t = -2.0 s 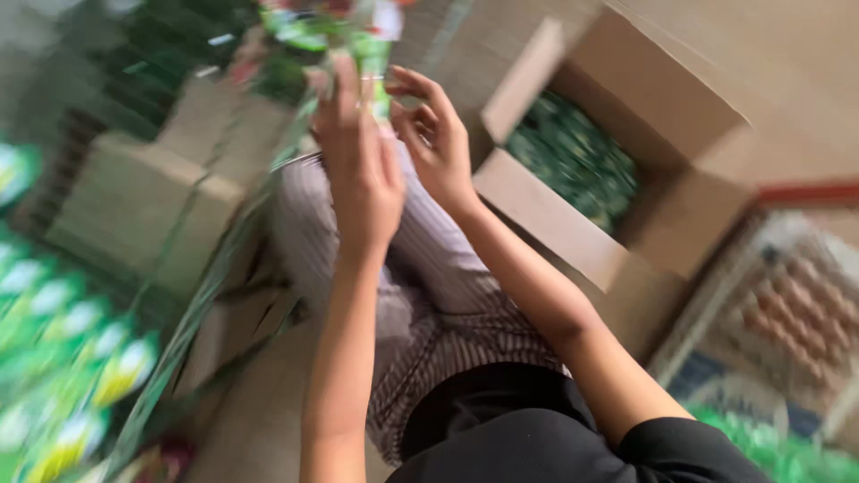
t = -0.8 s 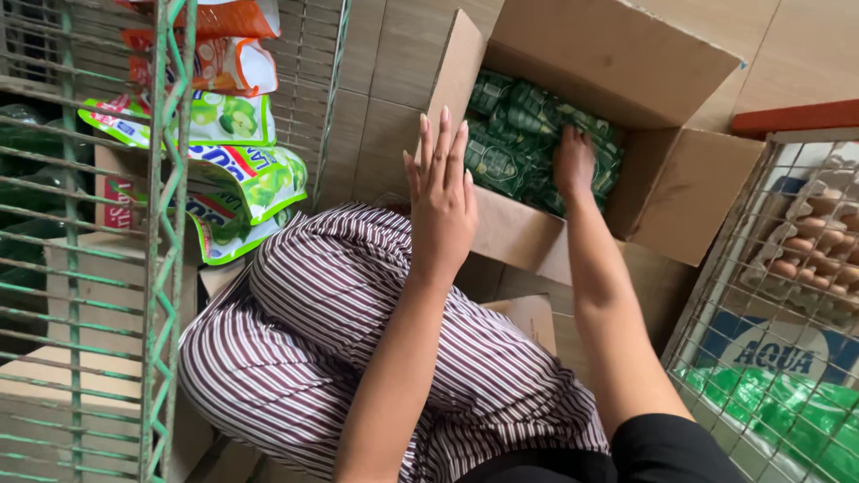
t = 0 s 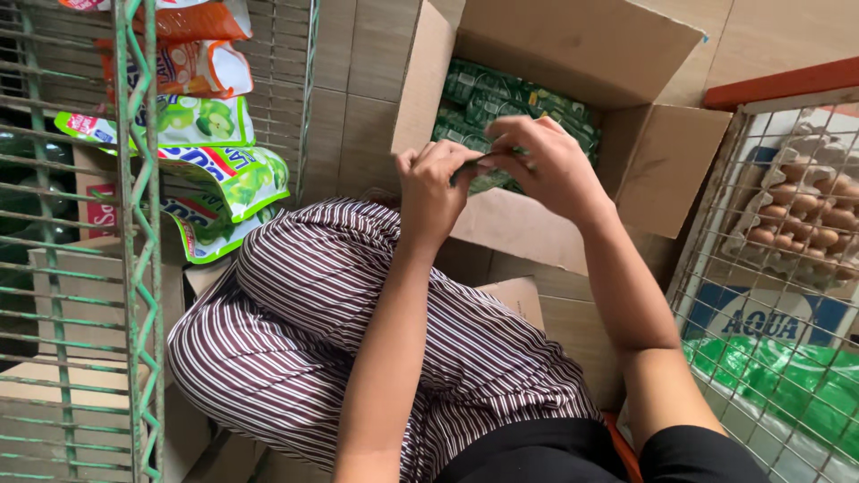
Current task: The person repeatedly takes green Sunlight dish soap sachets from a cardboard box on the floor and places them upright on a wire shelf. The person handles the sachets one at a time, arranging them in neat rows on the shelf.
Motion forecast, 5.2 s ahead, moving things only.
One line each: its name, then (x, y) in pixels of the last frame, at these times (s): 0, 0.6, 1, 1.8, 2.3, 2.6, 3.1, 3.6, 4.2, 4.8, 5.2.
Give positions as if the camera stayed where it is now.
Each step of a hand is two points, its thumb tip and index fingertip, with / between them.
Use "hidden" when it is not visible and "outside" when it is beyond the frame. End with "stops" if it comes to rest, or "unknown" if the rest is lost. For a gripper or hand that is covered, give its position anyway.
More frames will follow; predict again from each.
green Sunlight dish soap sachet: (481, 164) (457, 140) (448, 137) (411, 146) outside outside outside outside outside outside outside
green Sunlight dish soap sachet: hidden hidden hidden (521, 136) (232, 203) outside outside hidden hidden hidden outside
left hand: (479, 166)/(478, 150) (443, 144)/(431, 142) (438, 141)/(428, 139) (405, 146)/(392, 147) outside/(8, 390) outside outside outside (38, 238)/outside outside outside
right hand: (495, 156)/(495, 129) (495, 159)/(520, 141) (497, 157)/(514, 158) (513, 148)/(519, 141) (217, 93)/(198, 79) outside (14, 217)/outside outside outside unknown

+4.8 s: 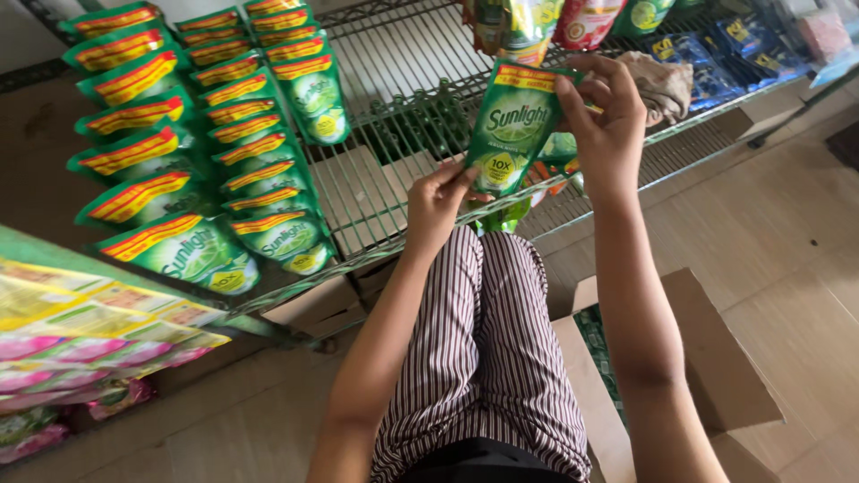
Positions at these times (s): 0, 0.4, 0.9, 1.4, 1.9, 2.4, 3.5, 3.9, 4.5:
green Sunlight dish soap sachet: (515, 127) (475, 92) (470, 84) (436, 101) (405, 113) (318, 89) stops
green Sunlight dish soap sachet: (561, 145) (561, 145) (561, 145) (561, 145) (561, 145) (561, 145) (561, 145) (560, 116) (541, 124)
left hand: (472, 175)/(477, 163) (450, 161)/(456, 155) (444, 158)/(448, 157) (427, 164)/(429, 156) (381, 166)/(360, 139) (369, 186)/(330, 151) (371, 177)/(336, 139) (405, 179)/(389, 141) (448, 190)/(428, 148)
right hand: (561, 87)/(575, 65) (486, 187)/(496, 153) (499, 174)/(507, 163) (494, 166)/(505, 124) (447, 124)/(441, 129) (357, 91)/(354, 97) (354, 115)/(357, 100) (537, 138)/(548, 120) (561, 99)/(564, 88)

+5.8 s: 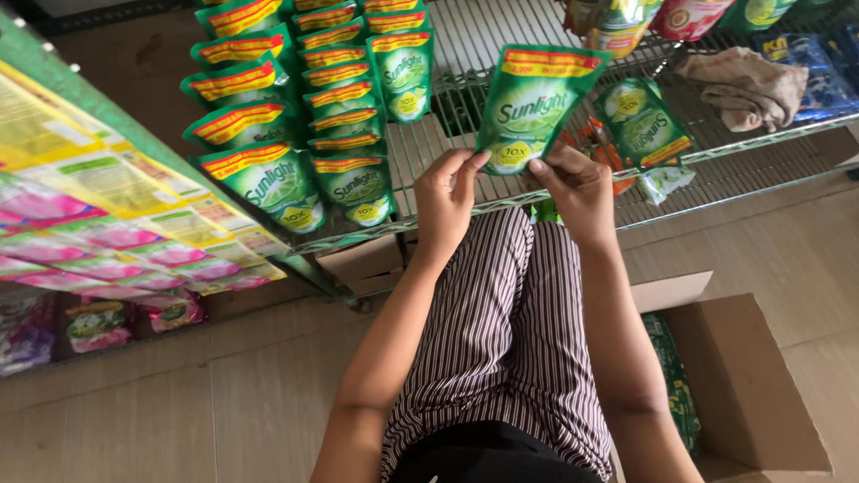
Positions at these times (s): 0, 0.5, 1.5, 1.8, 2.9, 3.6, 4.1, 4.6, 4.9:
green Sunlight dish soap sachet: (533, 110) (500, 118) (403, 79) (403, 79) (411, 74) stops
green Sunlight dish soap sachet: (644, 123) (644, 123) (644, 123) (644, 123) (644, 123) (624, 121) (552, 120) (543, 147) (536, 147)
left hand: (480, 157)/(483, 155) (468, 159)/(469, 153) (427, 171)/(417, 127) (430, 169)/(416, 124) (542, 135)/(530, 111) (555, 186)/(557, 166) (524, 161)/(525, 161) (518, 180)/(525, 192) (520, 186)/(526, 199)
right hand: (535, 163)/(529, 155) (522, 148)/(519, 146) (430, 107)/(428, 102) (431, 110)/(431, 102) (671, 163)/(688, 160) (630, 88)/(629, 71) (623, 130)/(620, 110) (568, 190)/(576, 161) (562, 191)/(565, 171)

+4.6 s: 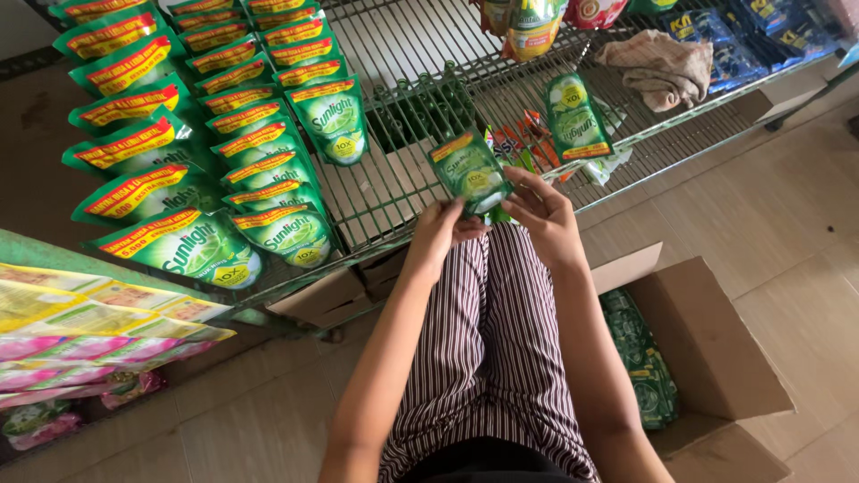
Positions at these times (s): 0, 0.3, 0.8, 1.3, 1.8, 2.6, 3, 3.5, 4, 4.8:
green Sunlight dish soap sachet: (471, 172) (466, 172) (464, 174) (466, 194) (424, 157) (404, 160) (383, 122) (331, 129) (327, 124) (333, 134)
left hand: (458, 199)/(468, 208) (462, 205)/(471, 215) (468, 207)/(473, 218) (436, 188)/(449, 194) (395, 152)/(406, 147) (382, 160)/(392, 159) (367, 180)/(347, 149) (355, 186)/(317, 145) (355, 179)/(320, 140) (465, 164)/(442, 121)
right hand: (509, 202)/(511, 172) (503, 204)/(502, 183) (514, 190)/(508, 176) (519, 221)/(510, 207) (476, 180)/(478, 151) (429, 164)/(422, 166) (412, 131)/(405, 134) (364, 138)/(359, 140) (372, 146)/(370, 135) (606, 140)/(619, 152)

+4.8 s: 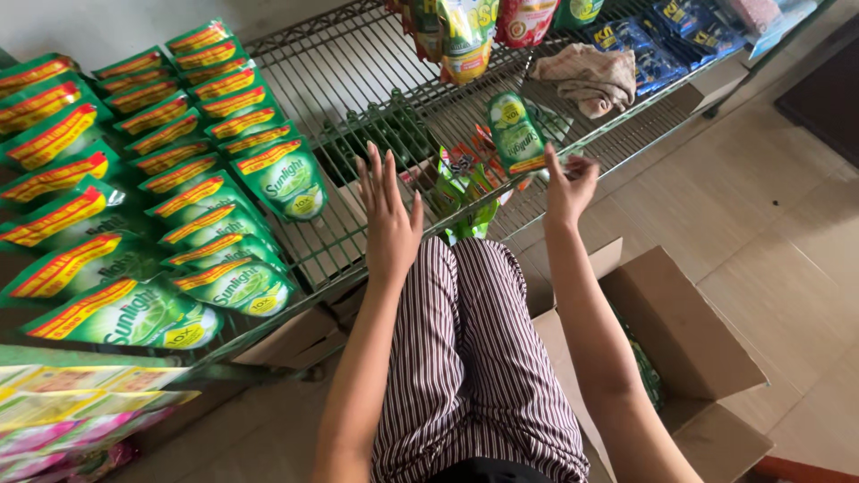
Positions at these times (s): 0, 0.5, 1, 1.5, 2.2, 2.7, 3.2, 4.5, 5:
green Sunlight dish soap sachet: (517, 133) (510, 120) (499, 164) (467, 183) (434, 165) (411, 175) (309, 190) hidden hidden
left hand: (418, 193)/(387, 155) (417, 198)/(380, 162) (453, 206)/(432, 163) (443, 206)/(441, 194) (402, 197)/(400, 189) (363, 226)/(350, 200) (335, 266)/(331, 250) (568, 261)/(574, 220) (587, 311)/(611, 288)
right hand: (550, 150)/(564, 159) (534, 116)/(546, 115) (491, 119)/(500, 105) (452, 131)/(462, 112) (456, 187)/(451, 184) (431, 180)/(419, 173) (338, 195)/(333, 195) (547, 276)/(577, 268) (597, 420)/(624, 423)

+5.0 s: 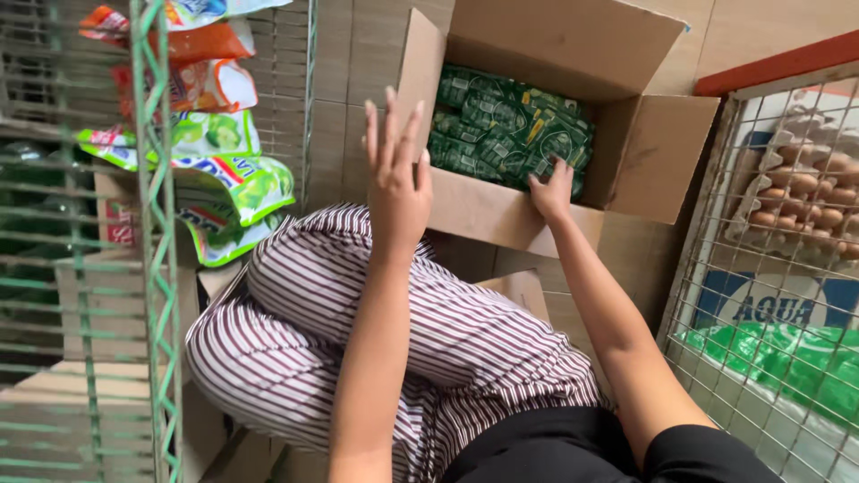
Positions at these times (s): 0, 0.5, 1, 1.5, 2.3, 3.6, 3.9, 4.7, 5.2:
green Sunlight dish soap sachet: hidden hidden hidden hidden (504, 133) outside outside outside outside
green Sunlight dish soap sachet: hidden hidden hidden hidden (486, 150) outside outside outside outside
left hand: (424, 155)/(421, 107) (436, 157)/(430, 124) (448, 159)/(434, 136) (448, 164)/(432, 141) (433, 167)/(420, 155) outside outside (14, 243)/outside (0, 343)/outside
right hand: (530, 173)/(553, 152) (515, 130)/(526, 135) (519, 166)/(534, 149) (489, 164)/(505, 133) (512, 149)/(519, 134) (23, 180)/outside outside outside outside

